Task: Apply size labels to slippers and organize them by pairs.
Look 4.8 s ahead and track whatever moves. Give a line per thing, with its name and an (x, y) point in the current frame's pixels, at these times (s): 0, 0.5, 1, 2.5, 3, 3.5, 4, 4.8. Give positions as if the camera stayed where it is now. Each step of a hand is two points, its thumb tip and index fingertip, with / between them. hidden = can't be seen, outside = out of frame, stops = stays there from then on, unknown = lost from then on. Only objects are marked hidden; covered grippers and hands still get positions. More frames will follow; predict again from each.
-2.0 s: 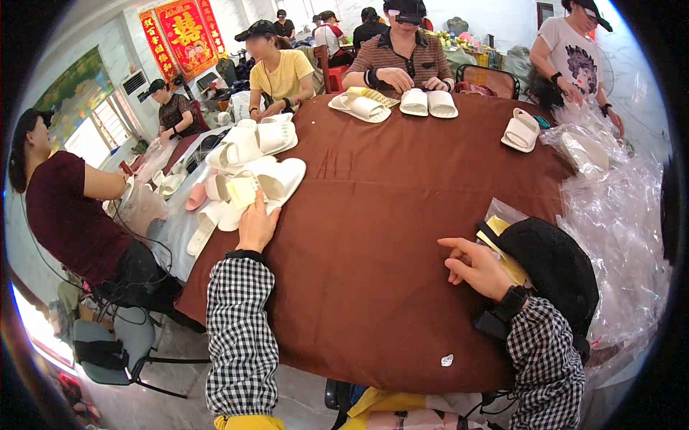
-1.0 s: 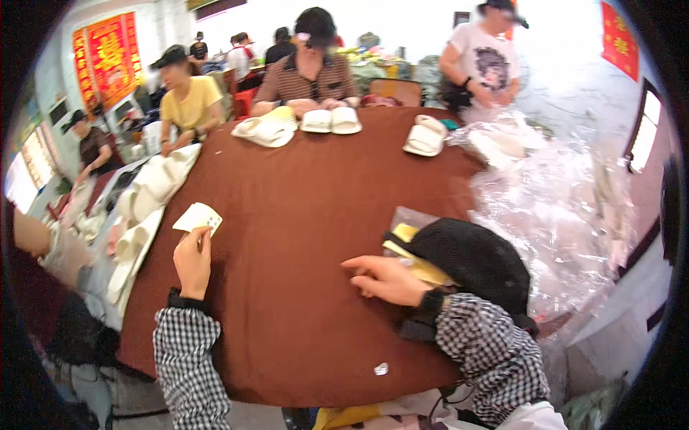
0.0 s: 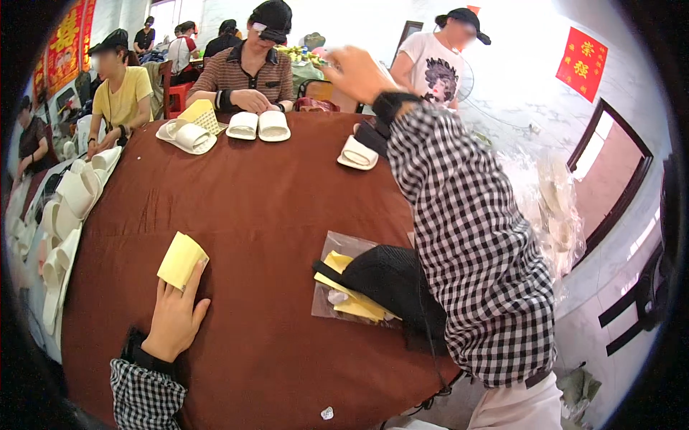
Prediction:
yellow size label sheet: (182, 260) (176, 273) (175, 271) (111, 261) (170, 255) (185, 256) (193, 249) (224, 245)
white slide slipper: (358, 157) (352, 158) (313, 177) (179, 318) (218, 341) (231, 348) (228, 343) (229, 343)
white slide slipper: (363, 143) (361, 144) (339, 157) (296, 314) (275, 317) (282, 325) (283, 323) (286, 329)
left hand: (201, 303)/(198, 263) (203, 316)/(187, 271) (201, 311)/(185, 267) (152, 307)/(123, 256) (192, 309)/(188, 254) (209, 305)/(202, 255) (226, 306)/(210, 252) (239, 298)/(239, 260)
right hand: (323, 68)/(329, 59) (352, 157)/(363, 141) (322, 186)/(332, 171) (298, 290)/(290, 254) (293, 295)/(270, 269) (308, 304)/(274, 278) (308, 303)/(275, 277) (283, 372)/(250, 365)

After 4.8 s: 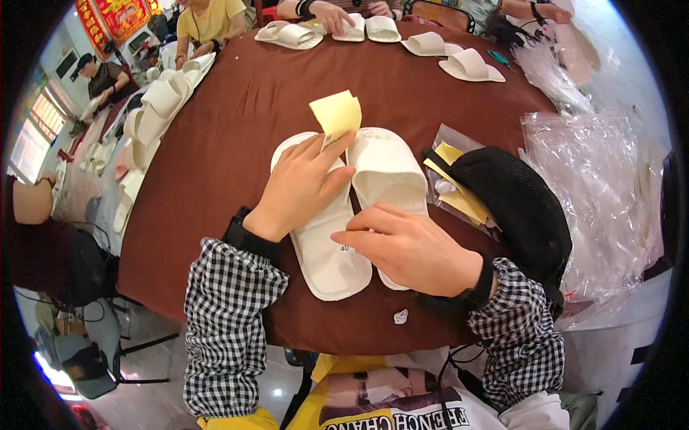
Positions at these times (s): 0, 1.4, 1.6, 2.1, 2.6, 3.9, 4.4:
yellow size label sheet: (337, 115) (336, 111) (329, 115) (326, 115) stops
small size 40 sticker: (344, 247) (354, 246) (403, 211) (399, 220) hidden (394, 220) (398, 219)
right hand: (374, 257)/(341, 241) (367, 242)/(366, 234) (410, 205)/(412, 199) (404, 213)/(410, 207) (403, 215)/(407, 208) (398, 208)/(403, 201) (402, 220)/(403, 207)

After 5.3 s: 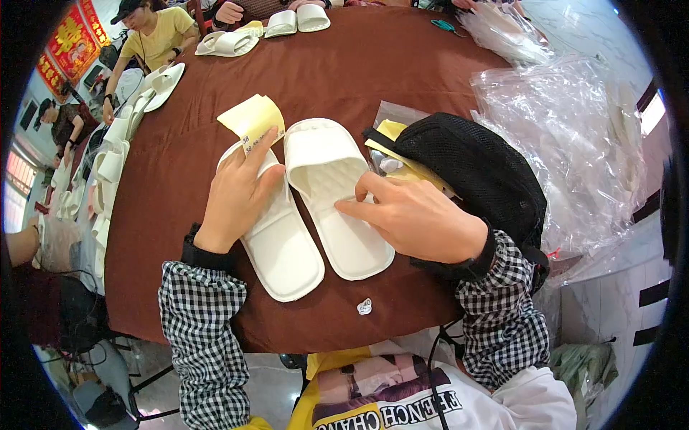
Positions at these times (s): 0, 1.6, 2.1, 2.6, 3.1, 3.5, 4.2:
yellow size label sheet: (252, 120) (233, 129) (231, 131) (186, 153) (203, 138) (233, 131) (239, 124)
white slide slipper: (272, 225) (267, 228) (279, 221) (267, 184) (275, 187) (259, 197) (238, 205)
white slide slipper: (337, 199) (337, 199) (348, 197) (392, 109) (376, 111) (329, 153) (293, 197)
small size 40 sticker: hidden (348, 211) (348, 211) (381, 123) (364, 125) (309, 164) hidden
left hand: (279, 169)/(273, 129) (259, 167)/(252, 129) (264, 176)/(246, 133) (228, 156)/(204, 155) (234, 151)/(223, 138) (270, 166)/(249, 129) (258, 151)/(251, 120)
right hand: (382, 221)/(359, 208) (342, 172)/(331, 143) (341, 171)/(337, 128) (405, 91)/(430, 58) (396, 96)/(428, 60) (366, 133)/(379, 104) (321, 184)/(331, 161)

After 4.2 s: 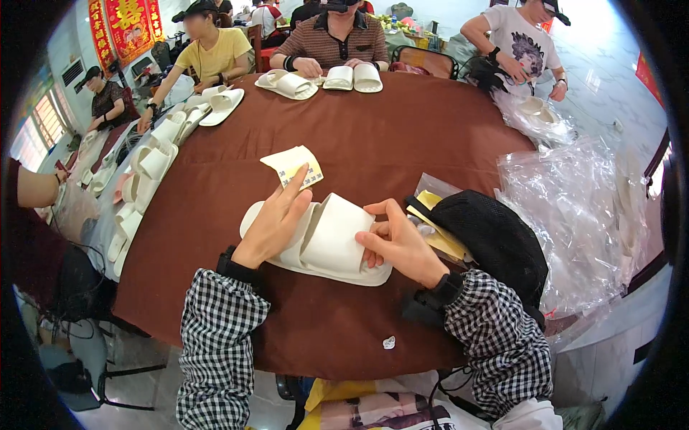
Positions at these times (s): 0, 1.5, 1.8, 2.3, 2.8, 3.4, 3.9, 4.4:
yellow size label sheet: (294, 167) (263, 200) (239, 189) (177, 173) (144, 192) (161, 186) (300, 171) (340, 180)
white slide slipper: (291, 236) (229, 193) (218, 184) (176, 174) (144, 173) (150, 172) stops
white slide slipper: (336, 241) (210, 237) (196, 222) (158, 204) (130, 202) (139, 195) stops
left hand: (307, 195)/(303, 166) (264, 249)/(270, 211) (235, 233)/(249, 198) (184, 208)/(190, 176) (153, 207)/(155, 178) (164, 193)/(165, 183) (296, 182)/(308, 167) (324, 212)/(347, 194)
right hand: (358, 235)/(367, 218) (353, 256)/(341, 255) (351, 256)/(339, 255) (353, 256)/(341, 256) (356, 257)/(345, 256) (352, 258)/(340, 256) (343, 258)/(333, 255) (337, 260)/(327, 257)

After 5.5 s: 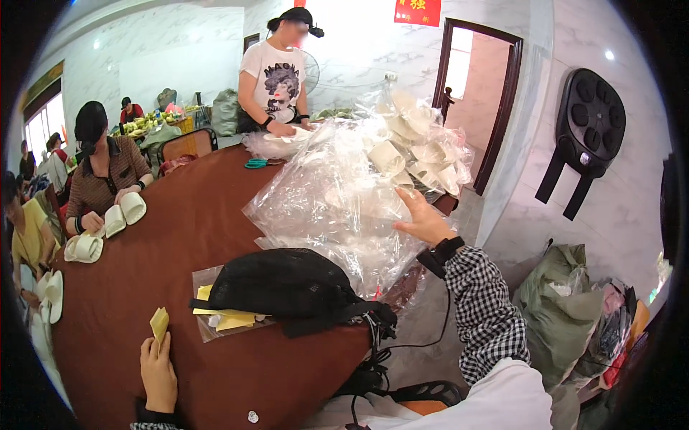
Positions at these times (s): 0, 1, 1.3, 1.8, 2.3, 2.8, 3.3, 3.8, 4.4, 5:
yellow size label sheet: (159, 324) (156, 322) (158, 321) (155, 325) (159, 329) (161, 328) (207, 236) (344, 195) (344, 205) (346, 203)
pile of clear plastic bags: (339, 210) (339, 210) (350, 211) (344, 212) (343, 207) (347, 207) (342, 210) (341, 216) (347, 219) (348, 224)
left hand: (164, 359)/(164, 336) (163, 359)/(163, 334) (163, 358)/(163, 334) (162, 362)/(161, 336) (169, 362)/(165, 339) (172, 362)/(167, 336) (233, 281)/(225, 248) (366, 234)/(352, 207) (364, 246)/(348, 212) (359, 248)/(354, 213)
right hand: (395, 225)/(399, 189) (435, 188)/(430, 181) (443, 222)/(452, 231) (447, 227)/(449, 220) (416, 205)/(410, 193) (386, 185)/(378, 175) (380, 181)/(372, 172) (376, 163)/(367, 155) (390, 190)/(381, 181) (442, 207)/(434, 200)

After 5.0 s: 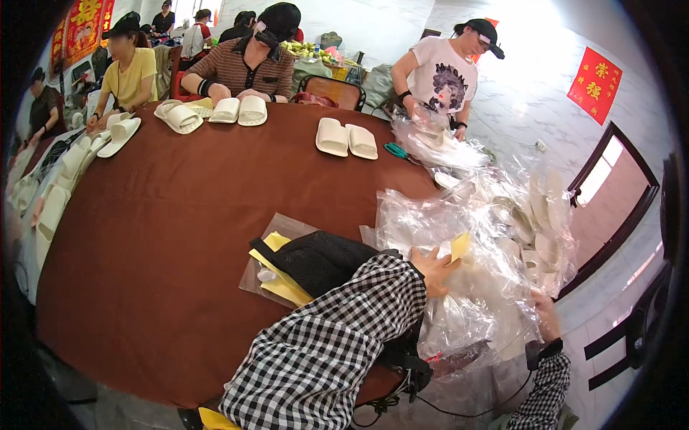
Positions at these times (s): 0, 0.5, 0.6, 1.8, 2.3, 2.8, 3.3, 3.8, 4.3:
yellow size label sheet: (460, 246) (458, 246) (467, 249) (426, 232) (415, 234) (413, 189) (152, 186) (171, 218) (172, 216)
pile of clear plastic bags: (463, 274) (463, 269) (468, 271) (446, 256) (428, 277) (347, 300) stops
white slide slipper: hidden hidden hidden (459, 327) (474, 379) (577, 363) (223, 301) (185, 306) (167, 307)
white slide slipper: hidden hidden hidden (468, 271) (498, 341) (608, 322) (265, 234) (240, 294) (221, 298)
left hand: (442, 293)/(459, 259) (448, 297)/(459, 259) (447, 297)/(457, 261) (451, 262)/(439, 243) (421, 276)/(403, 251) (435, 233)/(432, 209) (160, 183)/(176, 178) (195, 271)/(196, 227) (195, 274)/(195, 230)
right hand: (527, 307)/(525, 294) (544, 272)/(538, 268) (554, 267)/(547, 262) (470, 288)/(463, 265) (489, 368)/(490, 345) (551, 295)/(569, 251) (250, 258)/(237, 221) (263, 261)/(262, 238) (243, 272)/(239, 253)

